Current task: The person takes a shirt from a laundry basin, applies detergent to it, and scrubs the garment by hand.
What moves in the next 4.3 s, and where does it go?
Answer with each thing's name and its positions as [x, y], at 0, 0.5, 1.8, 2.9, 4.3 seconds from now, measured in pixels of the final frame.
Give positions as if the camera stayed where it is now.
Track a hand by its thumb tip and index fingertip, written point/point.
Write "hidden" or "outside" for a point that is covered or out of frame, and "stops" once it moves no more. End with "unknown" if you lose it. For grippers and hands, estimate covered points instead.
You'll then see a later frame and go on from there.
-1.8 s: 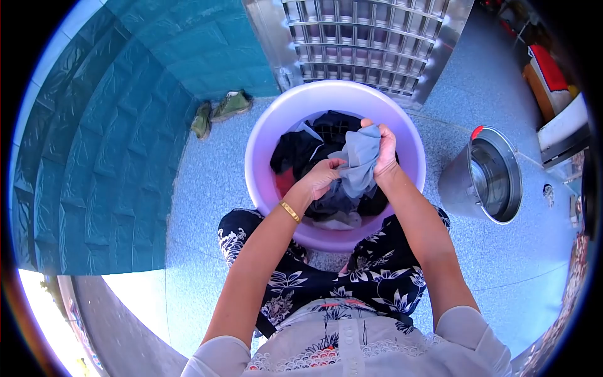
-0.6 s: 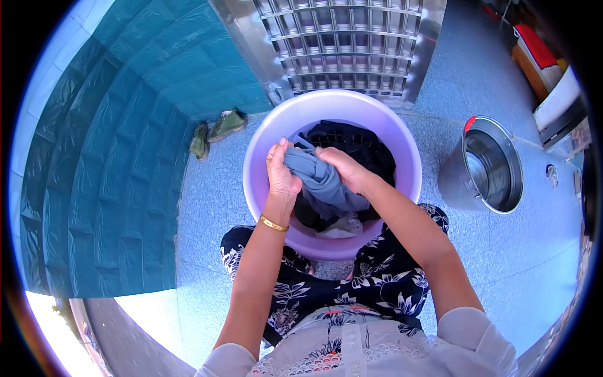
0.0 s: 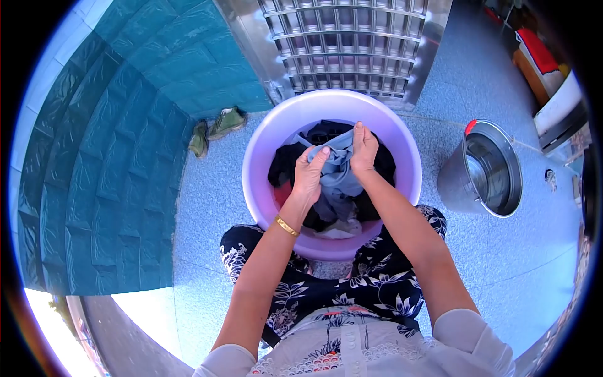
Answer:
blue-gray shirt: [337, 172] [338, 195] [329, 201] [308, 166] [338, 176]
left hand: [326, 148]/[326, 153] [308, 157]/[317, 158] [316, 151]/[320, 162] [251, 139]/[262, 134] [309, 145]/[312, 159]
right hand: [358, 124]/[353, 135] [303, 167]/[309, 171] [312, 156]/[316, 164] [327, 157]/[322, 150] [291, 198]/[299, 198]

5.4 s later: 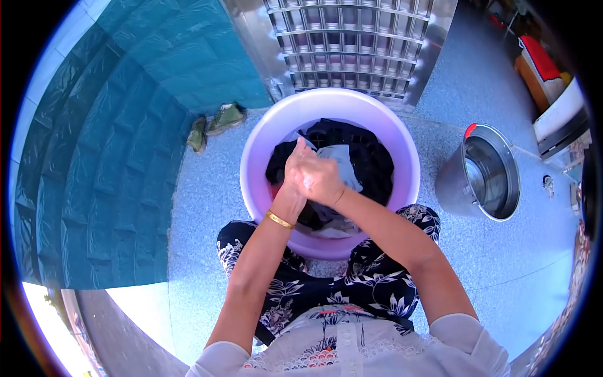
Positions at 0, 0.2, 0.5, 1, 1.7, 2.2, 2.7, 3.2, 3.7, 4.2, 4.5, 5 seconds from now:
blue-gray shirt: [337, 168] [327, 191] [337, 174] [336, 175] [331, 198] [332, 193] [325, 171] [323, 181] [330, 196] [336, 187] [312, 158] [315, 165]
left hand: [299, 139]/[310, 154] [310, 142]/[319, 145] [309, 143]/[311, 156] [320, 146]/[320, 141] [311, 148]/[320, 148] [321, 144]/[330, 148] [303, 141]/[304, 135] [302, 138]/[303, 134] [308, 141]/[317, 142] [337, 154]/[324, 158] [286, 131]/[291, 125] [285, 138]/[294, 132]
right hand: [291, 174]/[300, 176] [314, 146]/[322, 152] [295, 179]/[301, 181] [326, 144]/[320, 137] [309, 149]/[316, 159] [323, 137]/[327, 145] [330, 142]/[325, 126] [323, 152]/[316, 149] [310, 146]/[314, 154] [332, 120]/[336, 132] [317, 172]/[313, 147] [330, 144]/[321, 135]

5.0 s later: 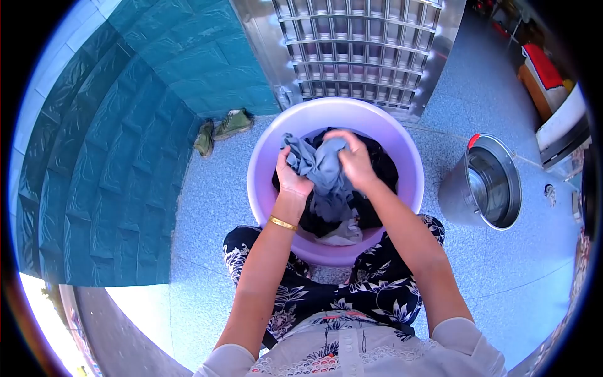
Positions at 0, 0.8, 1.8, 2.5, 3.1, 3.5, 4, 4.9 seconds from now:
blue-gray shirt: [323, 172] [345, 187] [343, 181] [336, 185] [331, 168] [326, 164] [345, 171] [325, 164]
left hand: [295, 146]/[303, 140] [308, 151]/[316, 156] [297, 144]/[309, 159] [297, 146]/[312, 141] [247, 104]/[256, 109] [174, 106]/[182, 109] [264, 166]/[265, 149] [283, 144]/[281, 142]
right hand: [339, 153]/[330, 144] [294, 197]/[303, 197] [296, 188]/[301, 189] [351, 139]/[359, 140] [382, 98]/[362, 99] [462, 60]/[445, 53] [413, 14]/[396, 14] [399, 100]/[398, 97]

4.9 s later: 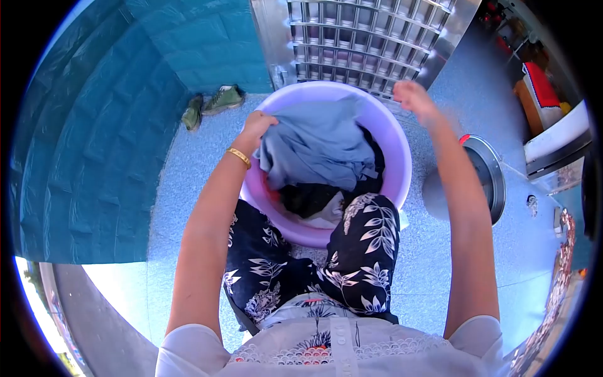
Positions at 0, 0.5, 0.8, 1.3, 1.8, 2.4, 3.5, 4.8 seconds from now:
blue-gray shirt: [316, 144] [305, 156] [302, 155] [301, 164] [326, 129] [324, 151] [333, 141] [308, 162]
left hand: [275, 121]/[273, 118] [260, 126]/[265, 122] [241, 128]/[245, 125] [246, 143]/[247, 141] [247, 119]/[245, 121] [276, 133]/[272, 138] [297, 111]/[301, 117] [259, 140]/[261, 139]
right hand: [397, 90]/[396, 88] [340, 178]/[340, 170] [356, 187]/[353, 186] [344, 186]/[345, 183] [418, 111]/[415, 110] [420, 189]/[423, 186] [423, 163]/[421, 164] [338, 159]/[336, 153]

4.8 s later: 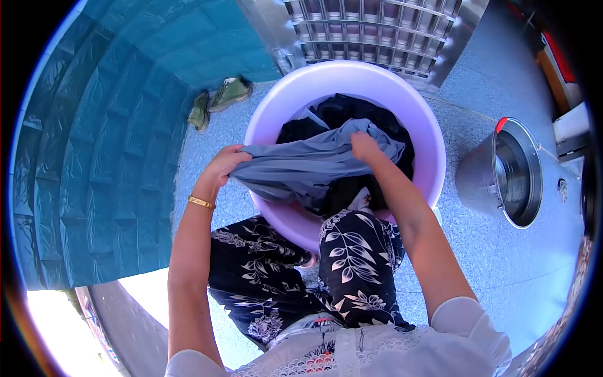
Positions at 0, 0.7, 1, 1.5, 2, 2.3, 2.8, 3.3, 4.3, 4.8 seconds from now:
blue-gray shirt: [313, 165] [314, 165] [334, 163] [340, 160] [351, 165] [340, 171] [339, 176] [333, 193] [348, 202] [325, 150]
left hand: [249, 156]/[254, 151] [258, 155]/[265, 151] [319, 156]/[307, 127] [324, 153]/[324, 150] [302, 146]/[318, 151] [321, 144]/[331, 145] [317, 136]/[328, 132] [287, 100]/[298, 102] [338, 127]/[358, 138] [284, 99]/[291, 95]
right hand: [351, 154]/[349, 146] [353, 154]/[349, 147] [351, 142]/[354, 139] [370, 165]/[365, 156] [309, 182]/[309, 181] [326, 141]/[332, 146] [315, 139]/[320, 141] [260, 136]/[277, 135] [330, 142]/[341, 139] [359, 152]/[356, 136]

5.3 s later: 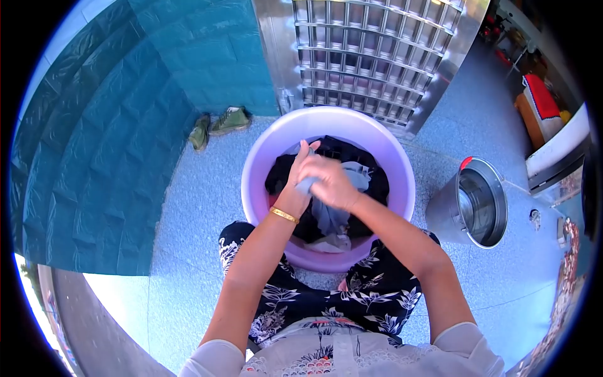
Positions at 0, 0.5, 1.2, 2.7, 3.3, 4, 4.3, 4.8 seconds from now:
blue-gray shirt: [334, 200] [321, 219] [332, 199] [338, 198] [331, 209] [335, 206] [333, 198] [357, 170]
left hand: [304, 141]/[317, 145] [316, 150]/[319, 158] [329, 151]/[335, 159] [303, 157]/[308, 168] [329, 167]/[339, 167] [322, 163]/[322, 170] [313, 141]/[331, 155] [334, 176]/[331, 175]
right hand: [311, 181]/[303, 179] [307, 172]/[315, 172] [335, 138]/[342, 142] [291, 184]/[301, 185] [321, 151]/[324, 156] [294, 180]/[304, 184] [321, 170]/[334, 165] [401, 119]/[393, 104]

